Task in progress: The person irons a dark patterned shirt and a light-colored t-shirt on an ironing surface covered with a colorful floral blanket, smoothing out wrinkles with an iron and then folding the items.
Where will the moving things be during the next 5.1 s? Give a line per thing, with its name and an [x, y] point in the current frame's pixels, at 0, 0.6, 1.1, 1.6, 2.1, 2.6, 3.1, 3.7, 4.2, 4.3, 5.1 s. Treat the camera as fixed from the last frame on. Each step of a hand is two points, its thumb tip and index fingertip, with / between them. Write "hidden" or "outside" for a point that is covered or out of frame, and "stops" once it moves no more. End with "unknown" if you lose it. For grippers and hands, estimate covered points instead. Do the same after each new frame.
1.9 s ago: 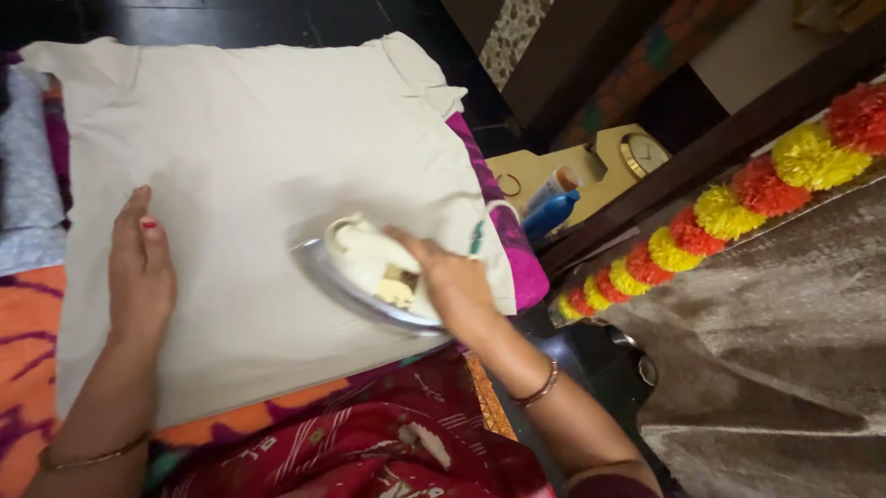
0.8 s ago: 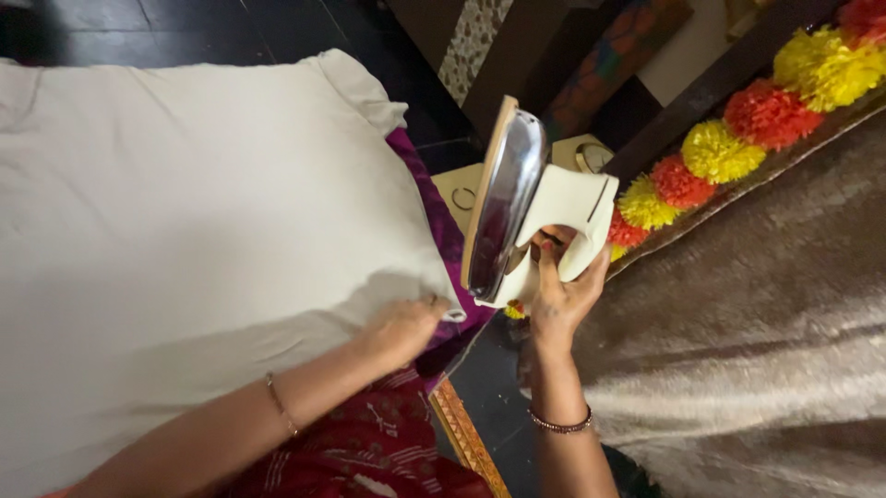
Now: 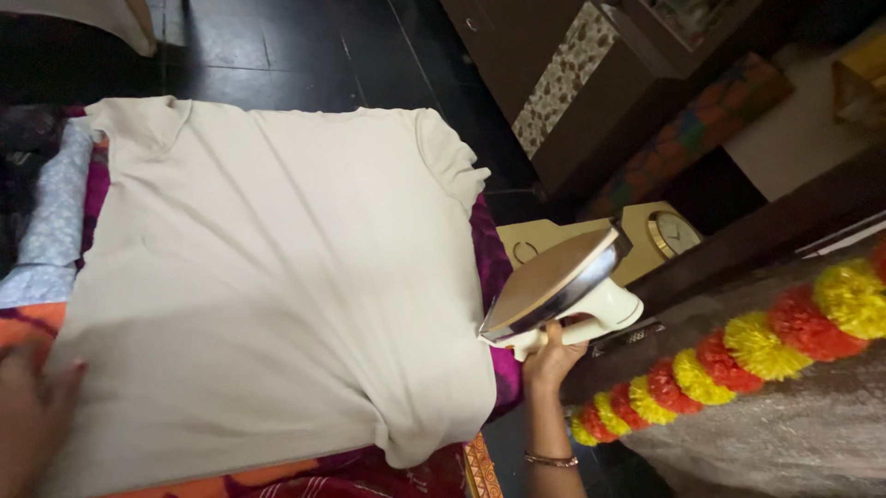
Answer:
cream and chrome clothes iron: [568, 292] [563, 295] [567, 307] [561, 308] [565, 309] [539, 267] [371, 304] [323, 191] [356, 253] [352, 232] [325, 263]
off-white t-shirt: [284, 284] [269, 301] [271, 314] [275, 304] [295, 305] [283, 300] stops
left hand: [89, 353]/[52, 343] [52, 380]/[55, 372] [209, 441]/[204, 376] [461, 426]/[465, 418] [517, 450]/[511, 441] [306, 314]/[303, 278] [266, 317]/[261, 282] [271, 319]/[266, 282] stops
right hand: [548, 317]/[568, 308] [553, 317]/[571, 303] [561, 325]/[573, 318] [557, 326]/[569, 312] [561, 325]/[567, 314] [561, 294]/[567, 285] [385, 306]/[381, 278] [335, 182]/[327, 130] [391, 259]/[358, 204] [389, 239]/[354, 187] [366, 266]/[315, 221]

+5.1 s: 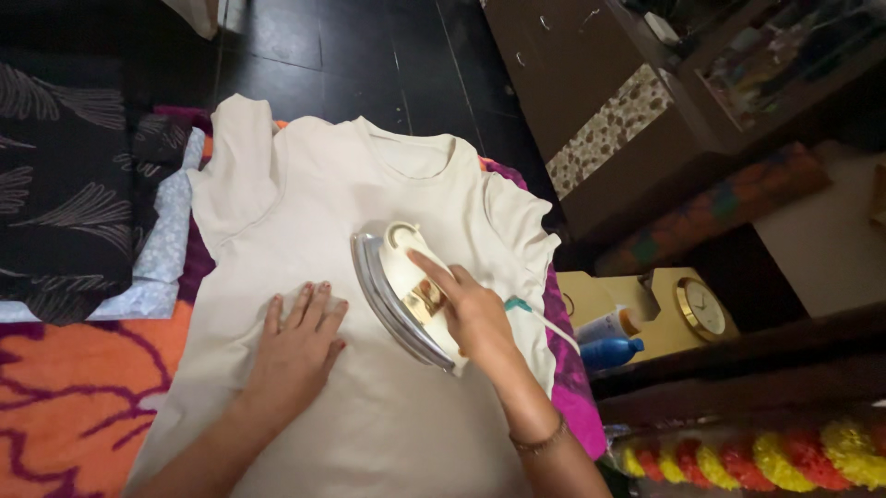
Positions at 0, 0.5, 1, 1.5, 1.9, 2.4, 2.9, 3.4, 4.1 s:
cream and chrome clothes iron: [411, 295] [370, 211] [344, 282] [369, 268] [461, 303] [452, 239] [422, 307] [398, 280] [326, 276]
left hand: [339, 343]/[340, 303] [333, 322]/[334, 289] [286, 284]/[284, 255] [298, 298]/[290, 262] [266, 320]/[238, 270] [249, 265]/[212, 219] [249, 215]/[243, 173] [273, 321]/[242, 267] [199, 324]/[201, 297]
right hand: [447, 302]/[411, 252] [409, 215]/[364, 160] [389, 281]/[336, 235] [405, 269]/[367, 218] [499, 314]/[474, 255] [488, 246]/[460, 188] [467, 318]/[428, 261] [448, 286]/[391, 239] [364, 273]/[305, 238]

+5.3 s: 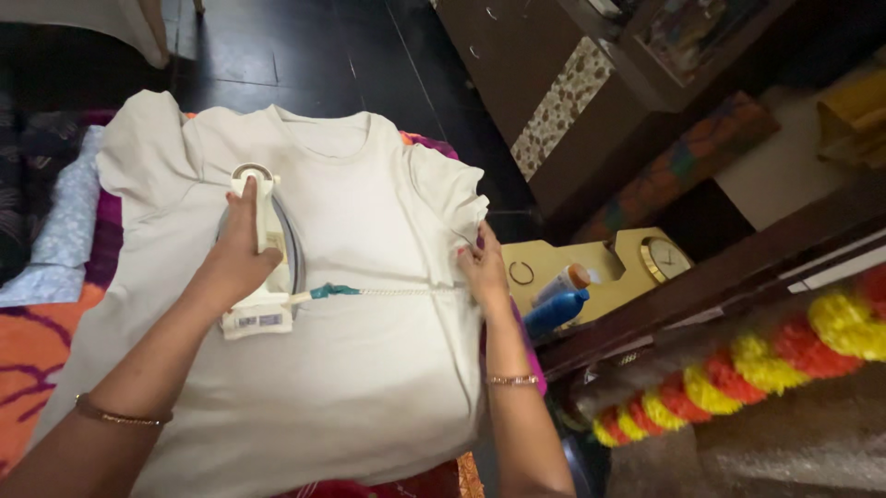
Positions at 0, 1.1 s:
cream and chrome clothes iron: [260, 252] [342, 266]
left hand: [276, 255]/[244, 180] [322, 261]/[349, 207]
right hand: [462, 250]/[481, 220] [471, 217]/[495, 210]

